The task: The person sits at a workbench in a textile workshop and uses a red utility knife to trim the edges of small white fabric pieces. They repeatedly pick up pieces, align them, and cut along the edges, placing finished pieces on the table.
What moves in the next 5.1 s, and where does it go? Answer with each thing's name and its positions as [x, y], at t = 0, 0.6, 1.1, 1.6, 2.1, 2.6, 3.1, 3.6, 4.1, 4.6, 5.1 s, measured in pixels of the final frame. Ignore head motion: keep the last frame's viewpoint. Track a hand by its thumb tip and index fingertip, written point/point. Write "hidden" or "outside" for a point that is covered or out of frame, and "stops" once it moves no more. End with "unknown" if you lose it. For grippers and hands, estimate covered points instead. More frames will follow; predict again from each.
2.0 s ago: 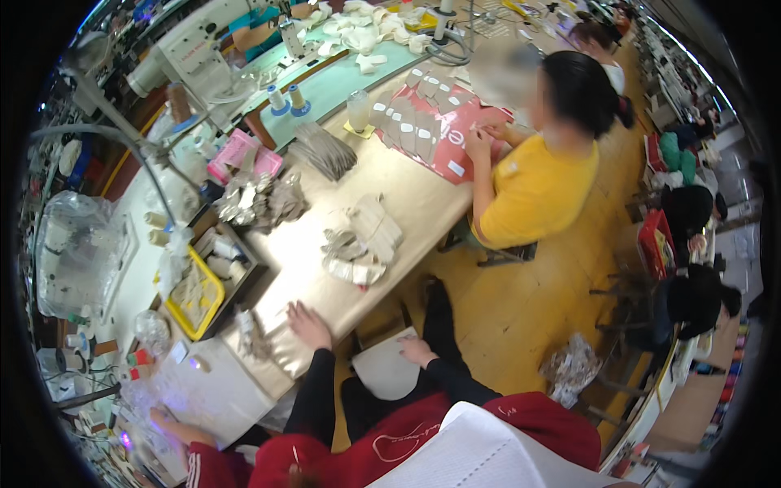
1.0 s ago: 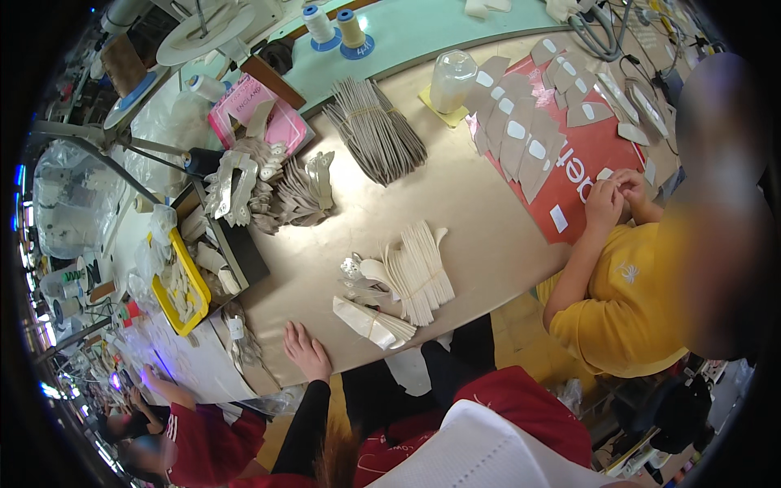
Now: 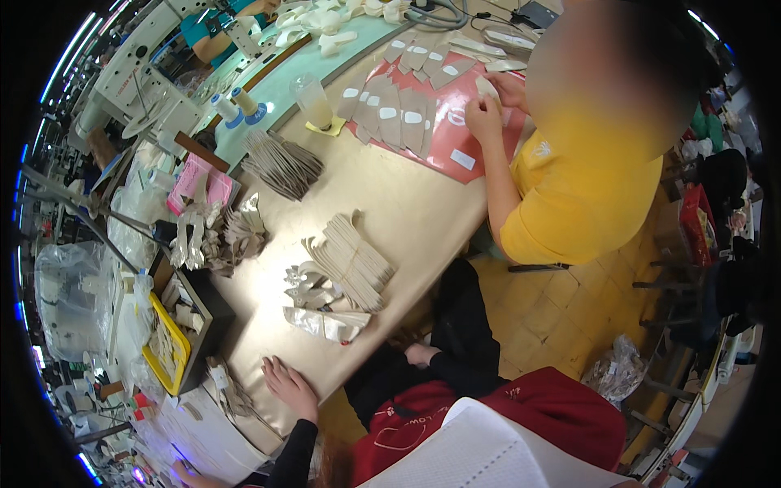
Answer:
tied bundle of cream fabric pieces: [350, 260] [350, 260] [350, 260] [350, 260] [350, 260] [357, 256] [368, 256] [388, 227] [378, 233] [390, 203] [405, 186]
bundle of shiny gold curved strips: [326, 325] [326, 325] [326, 325] [326, 325] [326, 325] [326, 325] [326, 325] [316, 319] [288, 307] [268, 312] [282, 305]
labelled bundle of shiny gold cut-outs: [312, 287] [312, 287] [312, 287] [312, 287] [312, 287] [312, 287] [312, 287] [312, 287] [295, 275] [279, 273] [279, 272]
right hand: [409, 362]/[407, 360] [410, 348]/[409, 343] [400, 339]/[396, 332] [421, 342]/[413, 335] [359, 274]/[385, 234] [370, 281]/[385, 255] [375, 277]/[399, 244] [411, 234]/[403, 224] [391, 253]/[394, 229] [396, 231]/[411, 202] [405, 280]/[402, 256]

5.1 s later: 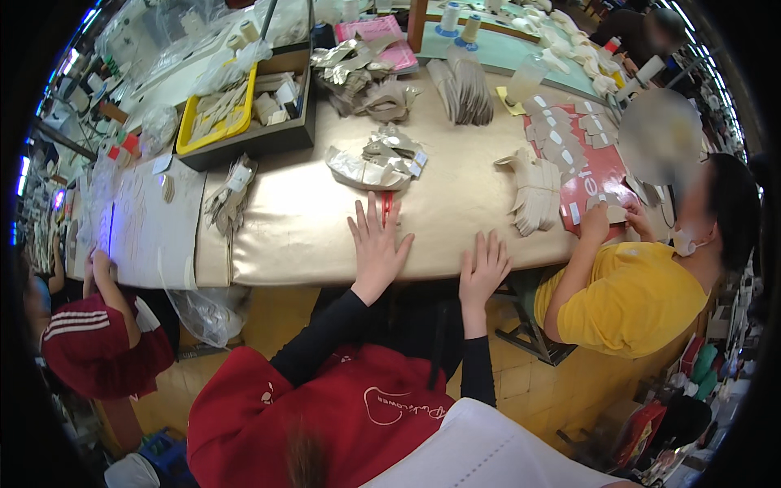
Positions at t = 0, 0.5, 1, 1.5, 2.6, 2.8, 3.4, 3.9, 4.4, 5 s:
red thread snips: [387, 205] [398, 213] [447, 231] [445, 220] [452, 211] [449, 209] [446, 207] [464, 216] stops
curved off-white fabric piece: hidden hidden hidden hidden hidden [376, 44] [393, 44] [438, 217] [434, 234] [469, 238]
curved off-white fabric piece: hidden hidden hidden hidden hidden hidden [398, 42] [441, 212] [432, 226] [425, 223]
left hand: [405, 231]/[398, 201] [402, 244]/[404, 238] [416, 273]/[425, 266] [419, 266]/[424, 262] [405, 62]/[396, 56] [392, 57]/[382, 57] [387, 47]/[380, 33] [426, 216]/[425, 200] [425, 232]/[428, 232] [403, 221]/[407, 219]
right hand: [467, 254]/[482, 235] [438, 267]/[437, 256] [432, 234]/[444, 212] [450, 224]/[448, 209] [454, 213]/[455, 207] [454, 211]/[453, 207] [456, 210]/[454, 208] [454, 236]/[461, 227] [448, 231]/[447, 225] [485, 240]/[473, 238]

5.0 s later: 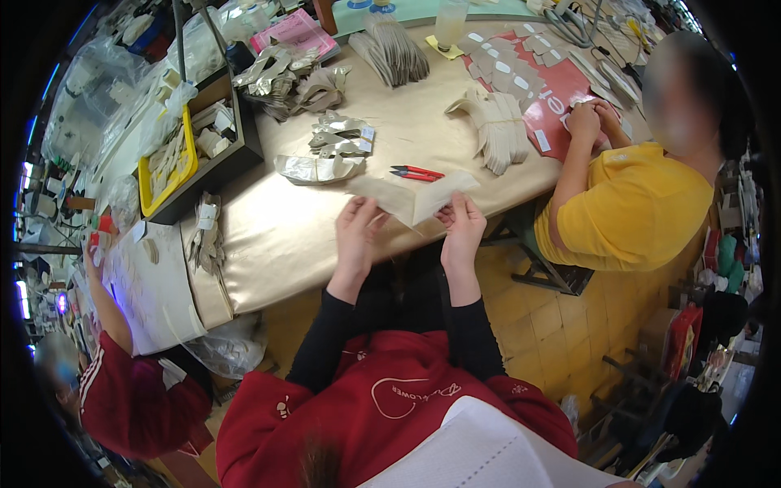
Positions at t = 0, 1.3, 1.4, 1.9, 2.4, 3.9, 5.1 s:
curved off-white fabric piece: [442, 195] [413, 236] [414, 235] [415, 238] [419, 241] [436, 251] [359, 232]
curved off-white fabric piece: [384, 196] [285, 216] stops
left hand: [370, 201]/[373, 197] [406, 241]/[406, 233] [412, 244]/[410, 233] [407, 241]/[404, 236] [408, 241]/[403, 243] [421, 248]/[421, 236] [332, 220]/[325, 229]
right hand: [458, 192]/[445, 195] [417, 235]/[419, 222] [419, 234]/[422, 221] [413, 243]/[420, 224] [420, 242]/[422, 231] [454, 231]/[437, 220] [418, 230]/[415, 210]

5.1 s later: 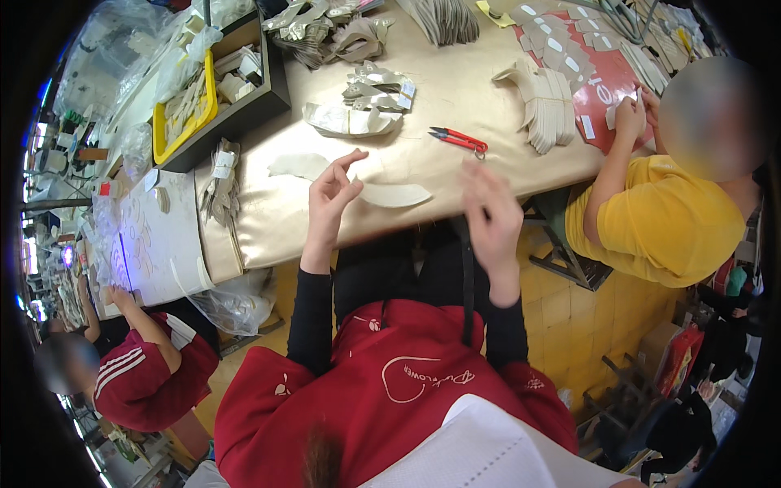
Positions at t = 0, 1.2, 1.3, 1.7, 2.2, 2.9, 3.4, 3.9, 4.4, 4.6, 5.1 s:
red thread snips: [459, 139] [450, 153] [444, 152] [459, 209] [459, 216] [474, 164] [477, 157] stops
curved off-white fabric piece: [390, 194] [427, 223] [424, 221] [431, 214] [439, 230] [440, 208] [410, 186] [412, 193] [399, 188] [366, 150] [360, 175]
left hand: [361, 177]/[353, 186] [425, 199]/[428, 194] [422, 197]/[424, 193] [428, 197]/[428, 193] [444, 208]/[447, 204] [416, 188]/[418, 185] [365, 174]/[366, 171] [365, 193]/[371, 181] [368, 191]/[364, 182] [331, 178]/[330, 169] [335, 181]/[337, 169]
right hand: [455, 200]/[455, 178] [455, 161]/[464, 146] [448, 162]/[456, 143] [454, 207]/[447, 204] [447, 219]/[446, 221] [459, 171]/[474, 157] [454, 204]/[451, 194] [473, 209]/[471, 194] [433, 216]/[449, 186] [409, 202]/[431, 167] [403, 225]/[402, 202]

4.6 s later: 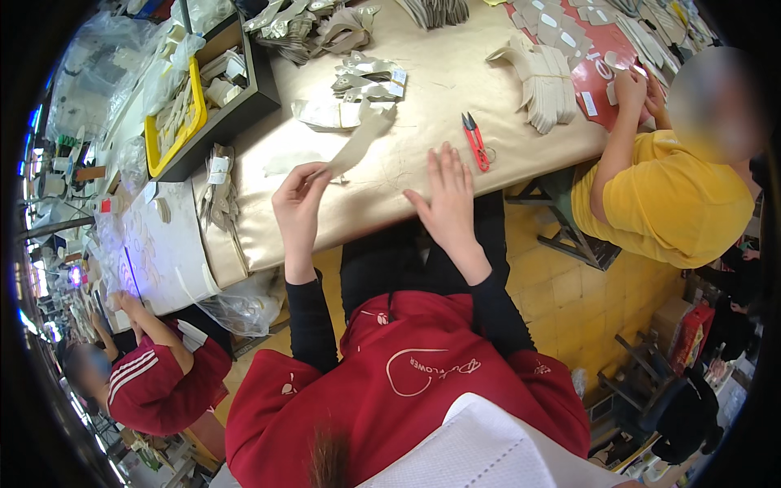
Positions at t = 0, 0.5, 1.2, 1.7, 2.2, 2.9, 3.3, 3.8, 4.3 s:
curved off-white fabric piece: [359, 143] [355, 169] [414, 181] [420, 182] [436, 191] [461, 220] [471, 213] [460, 222] [462, 208]
left hand: [326, 174]/[324, 165] [330, 177]/[331, 165] [368, 183]/[372, 171] [382, 179]/[385, 172] [418, 195]/[422, 167] [445, 199]/[449, 194] [463, 210]/[465, 189] [457, 207]/[460, 198] [454, 209]/[459, 205]
right hand: [408, 192]/[429, 155] [403, 217]/[400, 194] [458, 184]/[452, 167] [492, 191]/[490, 185] [469, 203]/[472, 200] [480, 203]/[474, 208] [498, 198]/[488, 198] [477, 209]/[470, 206] [466, 213]/[468, 207]

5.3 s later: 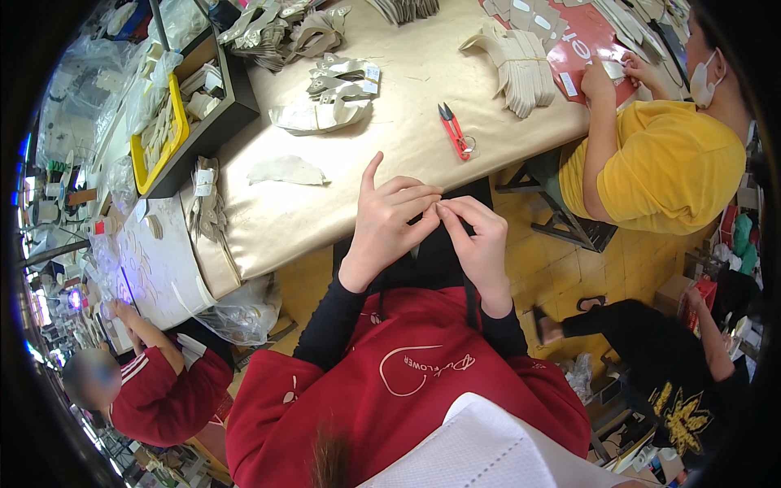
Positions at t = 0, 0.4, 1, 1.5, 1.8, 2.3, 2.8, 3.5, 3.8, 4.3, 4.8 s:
curved off-white fabric piece: [438, 205] [438, 211] [484, 188] [484, 208] [473, 189] [436, 207] [438, 234] [415, 213] [426, 217] [431, 209] [411, 193]
left hand: [433, 205]/[437, 202] [430, 199]/[439, 202] [323, 171]/[338, 166] [453, 226]/[438, 171] [428, 203]/[436, 196] [426, 204]/[438, 204] [418, 208]/[428, 214] [371, 180]/[388, 178] [416, 202]/[396, 166] [424, 205]/[378, 168] [434, 211]/[376, 172]
right hand: [443, 210]/[442, 203] [447, 210]/[439, 204] [538, 187]/[527, 179] [538, 189]/[523, 180] [537, 190]/[528, 178] [449, 208]/[448, 194] [445, 213]/[442, 197] [450, 225]/[450, 197] [452, 214]/[452, 190] [451, 210]/[450, 200] [449, 207]/[453, 204]

